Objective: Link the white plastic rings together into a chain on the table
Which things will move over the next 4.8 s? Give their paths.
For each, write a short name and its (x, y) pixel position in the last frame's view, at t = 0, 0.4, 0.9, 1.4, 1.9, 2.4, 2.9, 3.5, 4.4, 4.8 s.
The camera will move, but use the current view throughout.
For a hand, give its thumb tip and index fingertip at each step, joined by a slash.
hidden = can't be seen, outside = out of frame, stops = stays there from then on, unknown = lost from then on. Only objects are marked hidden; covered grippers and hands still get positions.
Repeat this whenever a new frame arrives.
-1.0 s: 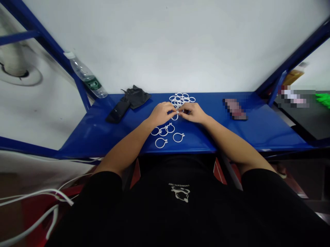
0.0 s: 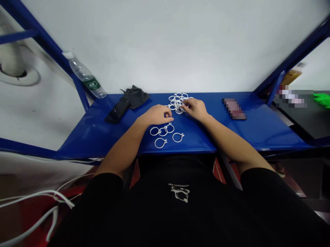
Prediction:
white plastic ring: (154, 131) (154, 131) (154, 131) (154, 131) (154, 131) (154, 131) (154, 131) (154, 131) (167, 123) (172, 116)
white plastic ring: (162, 132) (162, 132) (162, 132) (162, 132) (162, 132) (167, 128) (173, 115) stops
white plastic ring: (170, 128) (173, 122) (174, 116) (175, 116) (173, 106) hidden hidden hidden hidden hidden
left hand: (172, 119)/(171, 118) (173, 119)/(173, 120) (174, 113)/(175, 114) (176, 114)/(175, 116) (169, 106)/(172, 101) (170, 109)/(171, 107) (173, 110)/(175, 112) (176, 112)/(176, 111) (170, 121)/(169, 122) (173, 113)/(174, 114)
right hand: (181, 106)/(181, 104) (179, 112)/(176, 111) (177, 113)/(176, 114) (177, 114)/(177, 115) (178, 109)/(176, 107) (171, 124)/(166, 124) (177, 113)/(174, 112) (177, 112)/(175, 113) (180, 109)/(178, 109) (176, 114)/(173, 114)

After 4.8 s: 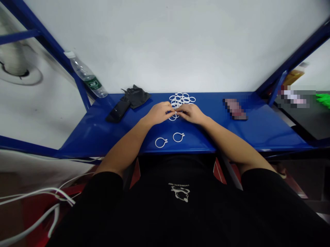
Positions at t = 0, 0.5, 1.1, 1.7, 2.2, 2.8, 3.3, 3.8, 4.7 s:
white plastic ring: (160, 143) (160, 143) (160, 143) (160, 143) (160, 143) (159, 141) (174, 115) (174, 112) hidden
white plastic ring: (178, 137) (178, 137) (178, 130) (175, 112) (175, 110) hidden hidden hidden hidden
pile of white plastic rings: (180, 100) (180, 100) (180, 100) (180, 100) (180, 100) (180, 100) (180, 100) (180, 100) (175, 106)
left hand: (174, 113)/(175, 114) (175, 110)/(177, 111) (178, 126)/(177, 128) (175, 110)/(175, 110) (174, 109)/(175, 110) (169, 105)/(169, 106) (176, 110)/(176, 106) (174, 112)/(176, 105) (170, 105)/(169, 102)
right hand: (176, 114)/(174, 113) (178, 110)/(177, 110) (182, 106)/(180, 107) (178, 111)/(176, 111) (177, 109)/(176, 109) (163, 140)/(165, 139) (177, 111)/(175, 111) (178, 108)/(176, 108) (180, 108)/(178, 99)

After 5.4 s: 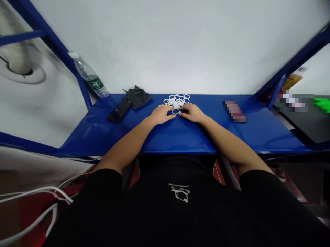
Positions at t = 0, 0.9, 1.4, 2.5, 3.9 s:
right hand: (178, 114)/(177, 112) (181, 110)/(183, 112) (178, 116)/(176, 111) (185, 110)/(182, 107) (181, 115)/(176, 116)

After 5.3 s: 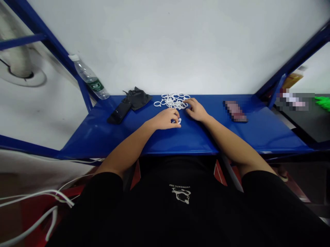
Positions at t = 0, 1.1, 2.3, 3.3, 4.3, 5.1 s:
white plastic ring: (176, 121) (178, 128) stops
white plastic ring: hidden (179, 112) (179, 115) (180, 131) stops
white plastic ring: hidden hidden hidden (175, 108) (177, 113) (177, 124)
left hand: (180, 126)/(177, 125) (174, 112)/(176, 111) (179, 117)/(176, 118) (178, 111)/(175, 112) (177, 115)/(173, 118) (183, 128)/(179, 126)
right hand: (186, 110)/(181, 103) (179, 117)/(172, 107) (182, 116)/(180, 119) (181, 111)/(179, 112) (179, 115)/(178, 115) (183, 112)/(180, 110)

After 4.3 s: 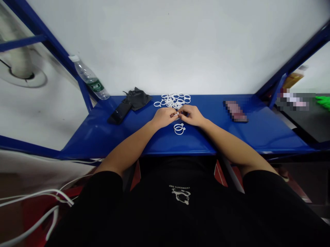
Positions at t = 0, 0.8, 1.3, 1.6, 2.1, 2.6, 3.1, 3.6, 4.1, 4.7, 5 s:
white plastic ring: (177, 113) (177, 124) (174, 126) stops
white plastic ring: hidden (179, 106) (177, 115) (175, 118) (175, 118) (175, 118) (180, 113) (182, 113) hidden hidden hidden
white plastic ring: hidden hidden hidden (176, 108) (176, 108) (170, 111) (171, 113) (170, 114) (172, 116) (178, 125) (179, 124)
left hand: (177, 115)/(173, 118) (183, 128)/(179, 126) (175, 115)/(176, 110) (173, 112)/(175, 110) (174, 110)/(177, 108) (166, 107)/(171, 107) (168, 108)/(173, 112) (169, 110)/(173, 113) (170, 112)/(174, 115) (178, 119)/(178, 122) (170, 108)/(170, 109)

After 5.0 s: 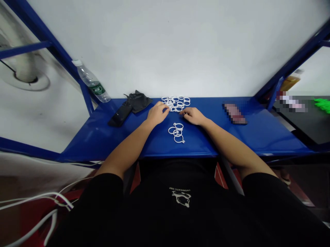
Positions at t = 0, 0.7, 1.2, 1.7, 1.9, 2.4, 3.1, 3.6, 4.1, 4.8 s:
white plastic ring: (160, 107) (164, 108) (166, 110) (173, 118) (177, 121) (178, 122) (178, 122) (178, 122) (178, 122) hidden
white plastic ring: hidden hidden hidden hidden (186, 105) (187, 104) (191, 105) (189, 106) (187, 111) (182, 115)
left hand: (170, 111)/(170, 111) (165, 110)/(166, 112) (166, 111)/(169, 110) (171, 117)/(175, 120) (174, 122)/(179, 121) (168, 112)/(172, 105) (167, 110)/(169, 107) (165, 106)/(167, 101) (164, 105)/(168, 98) (165, 107)/(169, 105)
right hand: (184, 115)/(179, 115) (184, 116)/(182, 120) (183, 115)/(179, 113) (185, 111)/(181, 107) (184, 111)/(183, 111) (188, 102)/(190, 102) (192, 101)/(192, 100) (190, 104)/(188, 102) (187, 110)/(183, 112) (182, 116)/(176, 113)

